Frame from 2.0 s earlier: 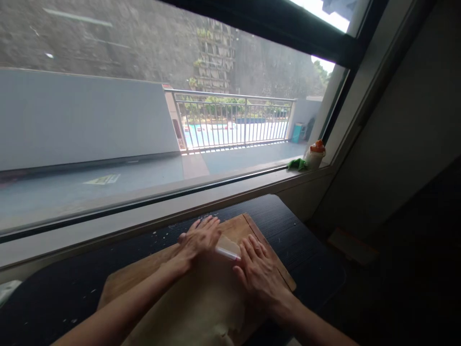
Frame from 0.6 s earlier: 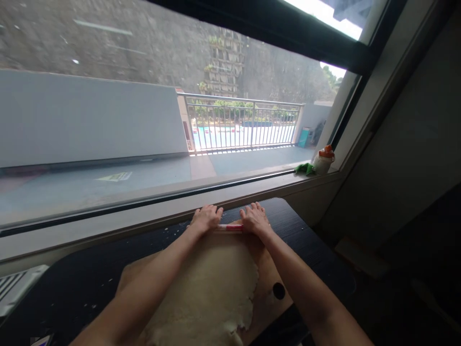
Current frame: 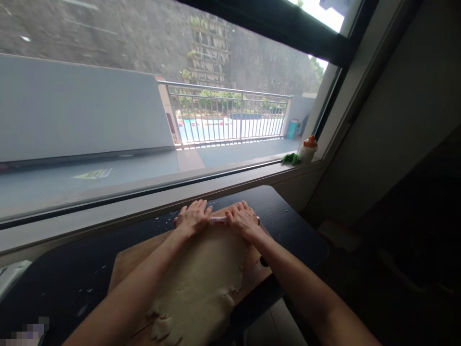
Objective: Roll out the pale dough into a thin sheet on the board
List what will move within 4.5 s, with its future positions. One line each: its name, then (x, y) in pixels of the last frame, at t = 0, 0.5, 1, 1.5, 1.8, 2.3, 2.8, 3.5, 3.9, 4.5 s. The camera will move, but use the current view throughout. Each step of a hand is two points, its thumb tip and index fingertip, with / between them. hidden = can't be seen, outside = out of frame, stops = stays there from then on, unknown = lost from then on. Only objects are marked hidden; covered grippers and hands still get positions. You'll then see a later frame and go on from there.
wooden rolling pin with red and white label: (218, 220) (219, 228) (235, 240) (231, 249) (233, 247) (174, 272) (149, 282) (141, 300) (127, 296) (124, 299)
left hand: (211, 208)/(207, 203) (215, 215)/(212, 208) (235, 219)/(235, 211) (231, 231)/(229, 217) (235, 225)/(233, 213) (146, 311)/(152, 290) (121, 331)/(121, 305) outside/(127, 320) outside/(104, 327) outside/(92, 337)
right hand: (228, 212)/(233, 210) (235, 235)/(236, 223) (254, 252)/(251, 237) (250, 272)/(246, 249) (253, 269)/(247, 250) (183, 239)/(187, 234) (132, 253)/(141, 241) (130, 280)/(123, 260) (98, 271)/(96, 250) (82, 279)/(90, 251)

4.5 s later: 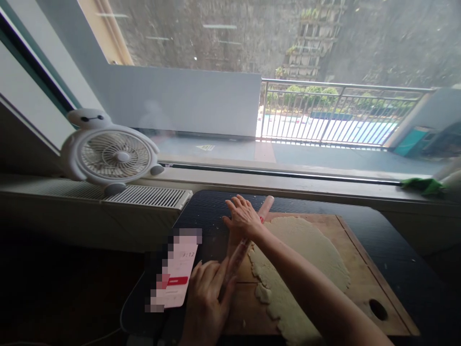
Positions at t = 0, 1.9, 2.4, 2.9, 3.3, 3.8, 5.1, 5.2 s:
wooden rolling pin with red and white label: (243, 246) (323, 255) (323, 238) (315, 244) (310, 238) (305, 255) (308, 237) (303, 244)
sheet of pale dough: (294, 277) hidden (280, 243) (285, 248) (285, 248) (286, 229) (286, 244) (286, 244)
right hand: (223, 216)/(226, 200) (350, 280)/(345, 272) (350, 262)/(347, 260) (341, 267)/(334, 260) (336, 262)/(329, 259) (324, 253)/(326, 257) (333, 249)/(333, 236) (329, 259)/(329, 240)

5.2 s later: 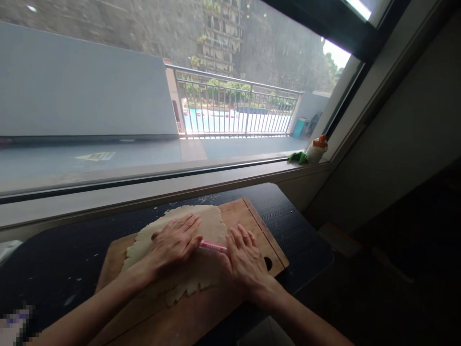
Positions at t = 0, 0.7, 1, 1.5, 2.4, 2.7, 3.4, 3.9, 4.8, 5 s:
wooden rolling pin with red and white label: (205, 245) (214, 229) (212, 232) (213, 226) (206, 236) (197, 267) (194, 262) (196, 260) (196, 259) (197, 280)
left hand: (202, 233)/(205, 219) (212, 211)/(212, 203) (211, 215)/(212, 207) (213, 207)/(213, 200) (200, 224)/(198, 220) (177, 272)/(181, 249) (169, 265)/(172, 246) (169, 269)/(172, 248) (170, 261)/(170, 242) (169, 292)/(170, 262)
right hand: (223, 249)/(228, 229) (231, 224)/(233, 215) (226, 237)/(228, 223) (229, 226)/(233, 214) (221, 235)/(226, 220) (216, 277)/(216, 250) (214, 259)/(216, 238) (214, 260)/(216, 240) (214, 254)/(214, 237) (219, 282)/(214, 255)

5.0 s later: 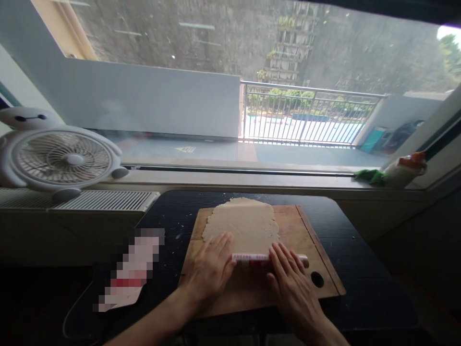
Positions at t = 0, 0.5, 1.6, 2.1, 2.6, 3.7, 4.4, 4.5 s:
wooden rolling pin with red and white label: (254, 258) (252, 255) (257, 226) (273, 247) (282, 234) (267, 243) (266, 250) (264, 236)
sheet of pale dough: (241, 232) (241, 232) (240, 234) (241, 230) (240, 240) (256, 255) stops
left hand: (234, 257)/(235, 235) (235, 254)/(236, 231) (231, 195)/(222, 202) (234, 198)/(233, 202) (219, 216)/(223, 217) (246, 218)/(246, 209) (251, 255)/(257, 234) (253, 231)/(253, 215)
right hand: (270, 269)/(269, 244) (268, 263)/(268, 239) (271, 234)/(267, 227) (309, 254)/(296, 245) (315, 253)/(305, 243) (275, 218)/(273, 213) (271, 241)/(269, 232) (271, 220)/(271, 216)

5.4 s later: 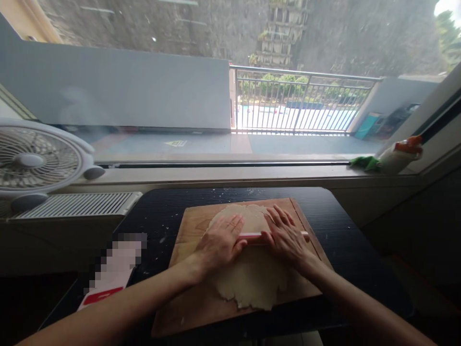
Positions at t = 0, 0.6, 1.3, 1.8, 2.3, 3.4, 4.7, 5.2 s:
wooden rolling pin with red and white label: (256, 236) (255, 219) (256, 219) (254, 215) (254, 217) (254, 219) (239, 237) (240, 231)
left hand: (243, 239)/(246, 219) (241, 208)/(240, 198) (241, 210)/(240, 200) (243, 207)/(242, 198) (242, 207)/(241, 199) (241, 210)/(238, 201) (222, 226)/(224, 210) (228, 213)/(228, 206)
right hand: (265, 231)/(265, 213) (264, 203)/(266, 195) (263, 209)/(265, 198) (262, 202)/(266, 193) (261, 204)/(263, 197) (264, 207)/(268, 199) (253, 243)/(254, 223) (251, 240)/(254, 220)

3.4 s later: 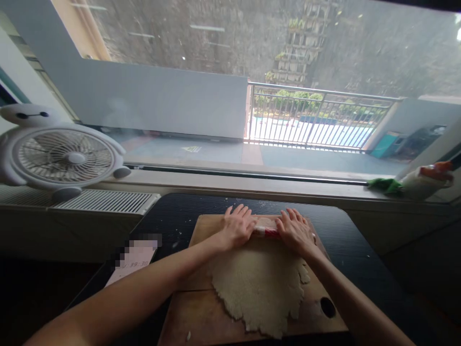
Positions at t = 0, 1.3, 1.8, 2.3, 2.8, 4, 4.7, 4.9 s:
wooden rolling pin with red and white label: (268, 233) (252, 251) (254, 245) (255, 239) (255, 235) (249, 263) (234, 278) (227, 281)
left hand: (255, 222)/(253, 212) (236, 236)/(239, 220) (243, 224)/(243, 216) (244, 215)/(244, 208) (247, 203)/(244, 196) (243, 225)/(240, 215) (231, 244)/(230, 224) (225, 250)/(226, 228)
right hand: (279, 222)/(282, 213) (266, 259)/(268, 237) (264, 255)/(268, 235) (263, 251)/(269, 232) (262, 247)/(268, 230) (249, 287)/(256, 259) (234, 314)/(243, 273) (234, 322)/(235, 279)

